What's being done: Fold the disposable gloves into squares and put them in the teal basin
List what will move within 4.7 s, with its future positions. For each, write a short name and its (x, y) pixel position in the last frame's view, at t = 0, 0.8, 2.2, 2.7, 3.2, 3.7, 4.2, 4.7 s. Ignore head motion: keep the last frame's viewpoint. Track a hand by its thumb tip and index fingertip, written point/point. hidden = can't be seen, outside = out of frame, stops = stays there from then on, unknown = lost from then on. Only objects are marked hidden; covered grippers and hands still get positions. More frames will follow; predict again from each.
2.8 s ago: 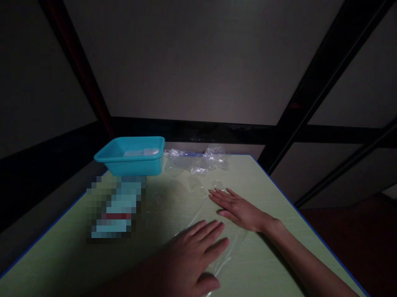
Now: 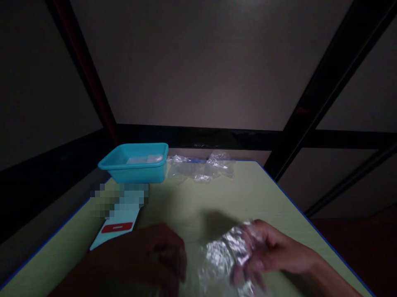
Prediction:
clear disposable plastic glove: (214, 264) (209, 229) (203, 214) (203, 218) (203, 216) (201, 214) (208, 219) (210, 226)
left hand: (175, 282)/(181, 281) (178, 208)/(182, 202) (199, 227)/(205, 226) (208, 261)/(223, 248) (210, 292)/(224, 238) (206, 272)/(219, 236) (207, 265)/(220, 238) (201, 244)/(210, 225)
right hand: (252, 267)/(251, 262) (233, 201)/(236, 205) (221, 238)/(217, 238) (220, 220)/(218, 211) (235, 211)/(221, 202) (228, 217)/(213, 206) (233, 215)/(223, 208) (234, 212)/(225, 204)

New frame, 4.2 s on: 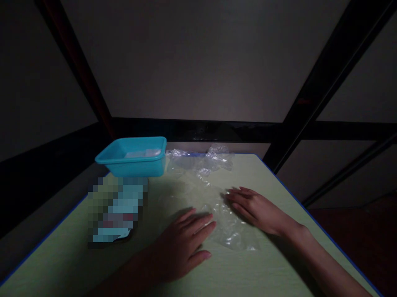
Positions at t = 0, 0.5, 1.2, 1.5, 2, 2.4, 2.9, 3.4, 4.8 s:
clear disposable plastic glove: (208, 210) (210, 217) (201, 236) (203, 238) (206, 246) (206, 246) (209, 249) (211, 249) (205, 248)
left hand: (207, 253)/(219, 228) (201, 234)/(210, 216) (191, 218)/(196, 200) (201, 244)/(205, 211) (218, 282)/(221, 228) (213, 278)/(220, 229) (213, 275)/(221, 228) (213, 269)/(218, 226) (210, 250)/(209, 212)
right hand: (232, 206)/(222, 200) (234, 204)/(225, 196) (228, 231)/(232, 244) (231, 204)/(228, 212) (228, 210)/(228, 184) (230, 209)/(227, 186) (221, 212)/(220, 193) (221, 211)/(220, 194) (222, 212)/(211, 207)

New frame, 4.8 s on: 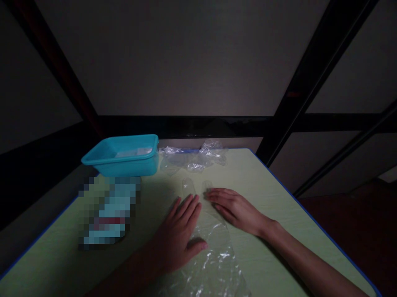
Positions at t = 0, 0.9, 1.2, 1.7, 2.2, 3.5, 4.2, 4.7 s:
clear disposable plastic glove: (202, 241) (202, 241) (202, 241) (197, 240) (197, 235) (194, 230) (193, 232) (192, 223)
left hand: (205, 244)/(204, 207) (176, 219)/(185, 205) (155, 272)/(173, 256) outside/(175, 262) (161, 261)/(177, 252) (158, 253)/(178, 249) (157, 256)/(175, 247) (163, 237)/(172, 238)
right hand: (215, 206)/(205, 202) (215, 239)/(209, 233) outside (228, 278)/(232, 291) (232, 292)/(227, 272) (225, 246)/(224, 257) (224, 241)/(221, 251) (218, 231)/(214, 239)

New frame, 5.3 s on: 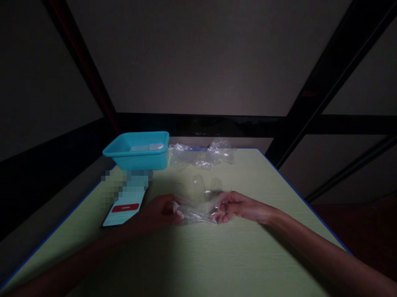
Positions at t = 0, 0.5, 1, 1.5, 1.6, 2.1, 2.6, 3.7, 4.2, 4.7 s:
left hand: (184, 217)/(184, 207) (186, 216)/(190, 200) (178, 207)/(175, 186) (191, 233)/(201, 206) (193, 240)/(205, 209) unknown
right hand: (221, 214)/(218, 212) (217, 199)/(222, 192) (229, 207)/(229, 186) (226, 204)/(223, 190) (227, 204)/(222, 192) (236, 205)/(226, 203) (229, 206)/(230, 200) (224, 209)/(216, 203) (210, 239)/(205, 204) (216, 216)/(213, 192)

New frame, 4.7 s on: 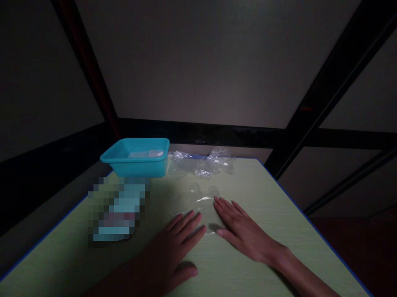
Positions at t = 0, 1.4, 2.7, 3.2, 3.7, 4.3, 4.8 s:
clear disposable plastic glove: (200, 211) (200, 211) (200, 211) (200, 208) (201, 208) (207, 211) (202, 239)
left hand: (192, 271)/(209, 231) (188, 224)/(197, 203) (190, 236)/(197, 227) (188, 233)/(193, 231) (188, 230)/(193, 231) (184, 218)/(189, 220) (184, 207)/(179, 217)
right hand: (215, 231)/(212, 203) (214, 219)/(203, 199) (226, 223)/(222, 227) (224, 220)/(224, 224) (225, 218)/(224, 222) (233, 208)/(233, 212) (230, 204)/(236, 211)

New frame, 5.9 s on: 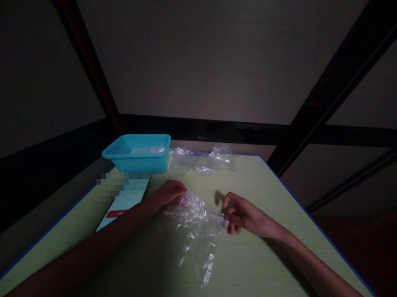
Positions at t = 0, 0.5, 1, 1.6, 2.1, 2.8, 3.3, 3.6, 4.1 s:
left hand: (190, 190)/(182, 199) (206, 189)/(210, 186) (177, 208)/(184, 209) (178, 215)/(182, 219) (176, 218)/(179, 225) (176, 211)/(183, 197) (173, 208)/(180, 195) (177, 216)/(185, 211) (188, 235)/(198, 230)
right hand: (224, 221)/(226, 210) (227, 217)/(229, 220) (220, 243)/(205, 209) (223, 246)/(206, 208) (222, 245)/(206, 209) (223, 245)/(208, 208) (223, 244)/(207, 209) (226, 250)/(219, 237) (224, 241)/(221, 243)

